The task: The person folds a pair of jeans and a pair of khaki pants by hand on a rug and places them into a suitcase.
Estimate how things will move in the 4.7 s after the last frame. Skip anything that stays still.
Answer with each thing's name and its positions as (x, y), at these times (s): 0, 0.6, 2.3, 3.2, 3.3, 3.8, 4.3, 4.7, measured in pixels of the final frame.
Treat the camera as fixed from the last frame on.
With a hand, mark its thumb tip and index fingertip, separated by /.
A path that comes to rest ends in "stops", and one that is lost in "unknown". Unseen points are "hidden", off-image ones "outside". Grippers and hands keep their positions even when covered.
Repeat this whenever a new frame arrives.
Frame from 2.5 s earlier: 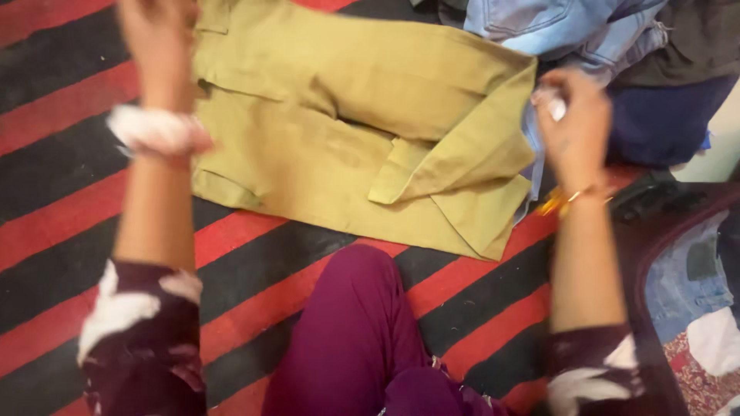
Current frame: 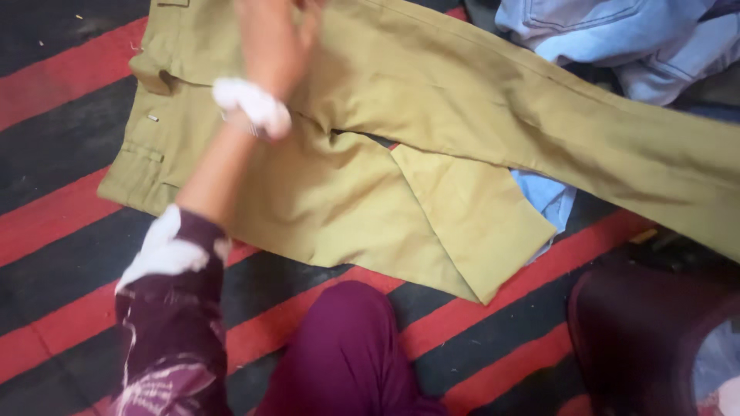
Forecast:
khaki pants: (353, 127) (269, 218) hidden (317, 180) (314, 179) (308, 225) (238, 237) (276, 179)
right hand: (678, 273)/(693, 261) (523, 159)/(546, 88) (497, 191)/(513, 189) (521, 171)/(532, 175) (466, 211)/(483, 210) (597, 341)/(582, 293) (347, 310)/(347, 294) (441, 264)/(471, 253)

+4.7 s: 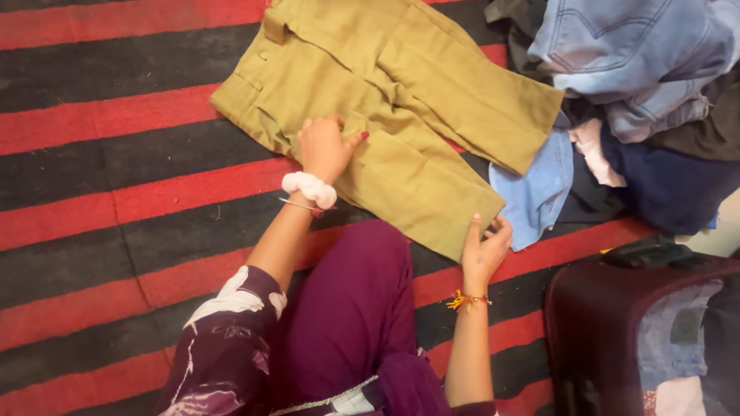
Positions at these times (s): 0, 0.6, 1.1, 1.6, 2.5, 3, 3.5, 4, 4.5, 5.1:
khaki pants: (387, 110) (388, 107) (390, 113) (403, 96) (414, 61) (421, 77) (446, 84) (451, 27) (394, 147) (399, 155)
left hand: (359, 131)/(341, 119) (348, 119)/(343, 99) (254, 145)/(275, 116) (252, 80)/(254, 80) unknown
right hand: (476, 217)/(497, 218) (486, 211)/(494, 215) (458, 268)/(459, 244) (517, 225)/(511, 217) (546, 116)/(555, 107) (558, 122)/(563, 112) (623, 150)/(636, 141) (631, 161)/(638, 153) (510, 247)/(513, 241) (479, 210)/(514, 187)

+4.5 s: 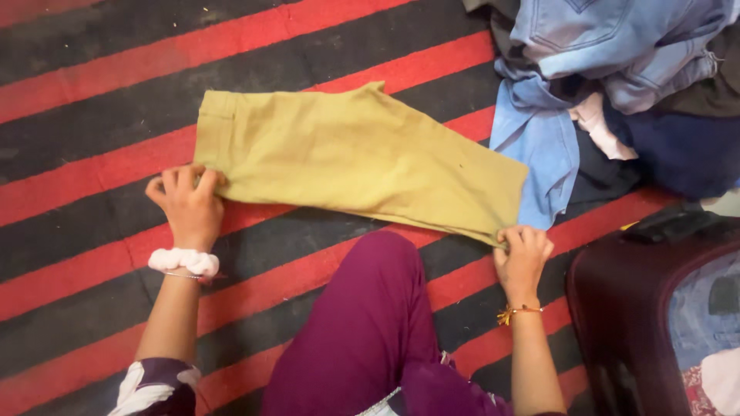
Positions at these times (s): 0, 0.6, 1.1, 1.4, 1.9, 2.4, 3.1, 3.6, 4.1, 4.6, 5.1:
khaki pants: (358, 156) (365, 163) (354, 164) (356, 166) (354, 164) (353, 159) (410, 163) (411, 168) (433, 171) (463, 183) (475, 193)
left hand: (213, 184)/(222, 182) (284, 151)/(263, 113) (259, 151)/(226, 121) (228, 135)/(188, 117) (222, 134)/(220, 126) (226, 139)/(234, 111) (360, 154)/(354, 130) (320, 143)/(300, 128) (407, 155)/(401, 137) (425, 165)/(416, 158) (441, 176)/(415, 165)
right hand: (498, 244)/(499, 237) (460, 208)/(494, 180) (485, 209)/(514, 199) (446, 200)/(461, 183) (302, 142)/(329, 117) (309, 146)/(328, 118) (383, 162)/(386, 144) (382, 166)/(405, 142) (438, 161)/(418, 143) (487, 203)/(485, 193) (505, 232)/(534, 222)

